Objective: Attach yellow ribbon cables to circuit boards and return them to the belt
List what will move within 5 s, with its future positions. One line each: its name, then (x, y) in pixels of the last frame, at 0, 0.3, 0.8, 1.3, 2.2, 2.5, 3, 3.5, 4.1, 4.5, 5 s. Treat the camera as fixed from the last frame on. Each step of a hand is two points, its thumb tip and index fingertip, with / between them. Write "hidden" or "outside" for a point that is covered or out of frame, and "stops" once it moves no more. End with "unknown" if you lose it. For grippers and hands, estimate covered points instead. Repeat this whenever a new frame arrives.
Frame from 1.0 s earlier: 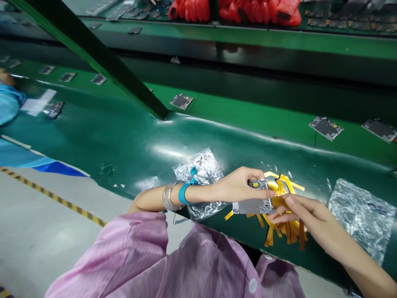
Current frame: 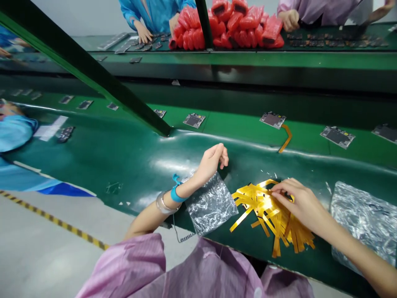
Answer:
small grey circuit board: (159, 113) (159, 113) (159, 113) (166, 113) (214, 114) (284, 205) (281, 219) (284, 220) (268, 227) (264, 222) (264, 221)
yellow ribbon cable: hidden hidden hidden (292, 193) (306, 193) (297, 201) hidden hidden (288, 225) stops
left hand: (224, 142)/(225, 155) (228, 159)/(229, 162) (227, 155)/(230, 159) (189, 111)/(184, 107) (209, 111)/(205, 114) (257, 194)/(241, 191) (264, 219)/(246, 209) (272, 213)/(258, 196) (276, 225)/(269, 218) (274, 224)/(268, 218) (277, 228)/(273, 221)
right hand: (275, 192)/(272, 195) (264, 206)/(261, 206) (269, 204)/(270, 211) (275, 192)/(273, 194) (295, 192)/(294, 187) (284, 199)/(284, 202) (280, 210)/(278, 213) (279, 213)/(283, 219) (280, 221)/(289, 238) (280, 223)/(289, 241) (278, 227)/(285, 243)

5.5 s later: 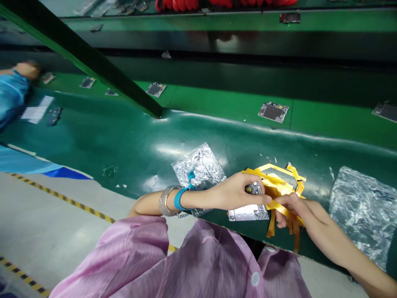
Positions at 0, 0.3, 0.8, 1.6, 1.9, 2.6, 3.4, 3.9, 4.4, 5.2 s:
small grey circuit board: (249, 205) (242, 200) (212, 125) (342, 62) stops
small grey circuit board: hidden hidden hidden hidden hidden (147, 86) (147, 86) (147, 86) (177, 107) (275, 178)
yellow ribbon cable: (290, 216) (285, 204) (255, 149) outside stops
left hand: (274, 200)/(262, 202) (262, 186)/(258, 190) (203, 146)/(206, 144) (227, 159)/(232, 166) (237, 166)/(240, 170) (235, 157)/(238, 158) (192, 114)/(195, 117) (190, 101)/(187, 97) unknown
right hand: (285, 194)/(278, 219) (257, 200)/(256, 198) (242, 116)/(236, 130) (301, 174)/(298, 178) (300, 185)/(305, 184) (300, 185)/(302, 183) (298, 188)/(300, 189) (292, 185)/(294, 185) (302, 188)/(296, 186) (291, 177)/(289, 177)

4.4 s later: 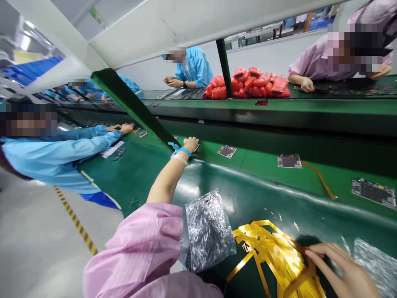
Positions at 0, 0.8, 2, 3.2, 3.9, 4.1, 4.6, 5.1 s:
small grey circuit board: (200, 163) (263, 239) (253, 258) (245, 256) (224, 180) (297, 158) stops
yellow ribbon cable: hidden (306, 249) (298, 261) (295, 282) (262, 200) (289, 177) stops
right hand: (314, 258)/(309, 256) (290, 240)/(290, 239) (290, 260)/(303, 285) (279, 253)/(276, 270) (240, 178)/(244, 183) (249, 150)/(249, 154) (284, 236)/(280, 237) (268, 235)/(269, 244)

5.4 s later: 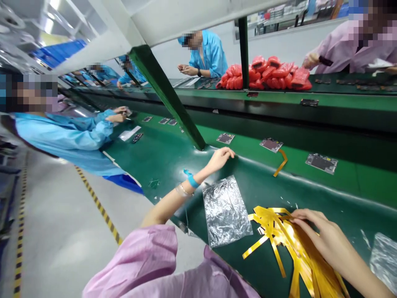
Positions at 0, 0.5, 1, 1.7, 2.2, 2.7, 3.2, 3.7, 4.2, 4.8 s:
yellow ribbon cable: hidden (340, 234) (324, 198) (324, 200) (327, 200) (326, 198) (325, 199) (325, 198) (324, 198) (318, 201)
left hand: (233, 152)/(234, 156) (235, 128)/(240, 130) (266, 141)/(269, 145) (265, 148)/(267, 151) (270, 150)/(271, 154) (273, 153)/(273, 153) (278, 157)/(280, 160) (274, 159)/(277, 163) (272, 157)/(276, 160) (273, 159)/(274, 160)
right hand: (298, 221)/(293, 221) (342, 214)/(339, 212) (321, 175)/(314, 176) (324, 181)/(319, 182) (325, 182)/(324, 185) (325, 183)/(325, 185) (325, 183)/(323, 186) (323, 183)/(322, 186) (323, 183)/(321, 186) (318, 179)/(310, 179)

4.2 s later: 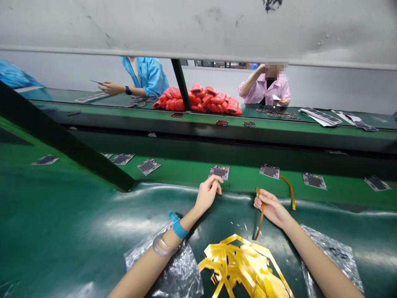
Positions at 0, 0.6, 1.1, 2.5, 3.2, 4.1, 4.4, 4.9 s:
small grey circuit board: (148, 166) (148, 166) (148, 166) (148, 166) (190, 172) (200, 178) (237, 186) (273, 276)
yellow ribbon cable: (262, 209) (260, 212) (260, 212) (262, 209) (262, 210) (283, 231) (282, 216) (313, 255)
left hand: (217, 181)/(222, 183) (218, 183)/(220, 183) (217, 183)/(220, 183) (218, 180)/(222, 182) (181, 181)/(191, 164) (201, 172)/(202, 165) (230, 180)/(222, 180) (273, 258)/(252, 258)
right hand: (259, 196)/(259, 198) (256, 192)/(252, 193) (256, 192)/(254, 196) (259, 196)/(258, 198) (259, 196)/(255, 196) (270, 207)/(265, 204) (268, 213)/(264, 212) (292, 244)/(295, 242)

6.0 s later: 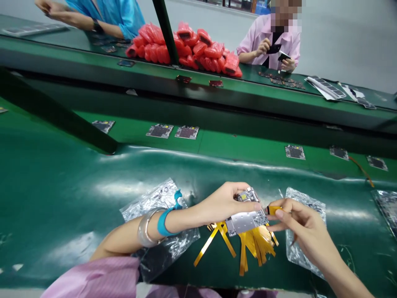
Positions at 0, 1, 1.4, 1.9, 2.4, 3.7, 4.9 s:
small grey circuit board: (247, 213) (245, 208) (245, 208) (250, 201) (263, 143) stops
small grey circuit board: (159, 131) (159, 131) (159, 131) (159, 131) (196, 137) (192, 152) (207, 205)
yellow ribbon cable: (279, 212) (280, 210) (281, 212) (276, 201) (281, 155) stops
yellow ribbon cable: hidden hidden hidden hidden hidden (228, 200) (271, 188)
left hand: (264, 207)/(257, 206) (261, 214)/(248, 209) (263, 214)/(248, 206) (253, 191)/(250, 185) (203, 143)/(202, 125) (229, 140)/(222, 142) (250, 173)/(239, 179)
right hand: (277, 210)/(283, 225) (263, 215)/(265, 224) (261, 216)/(263, 225) (256, 203)/(256, 207) (269, 154)/(270, 152) (219, 197)/(217, 200) (261, 189)/(260, 177)

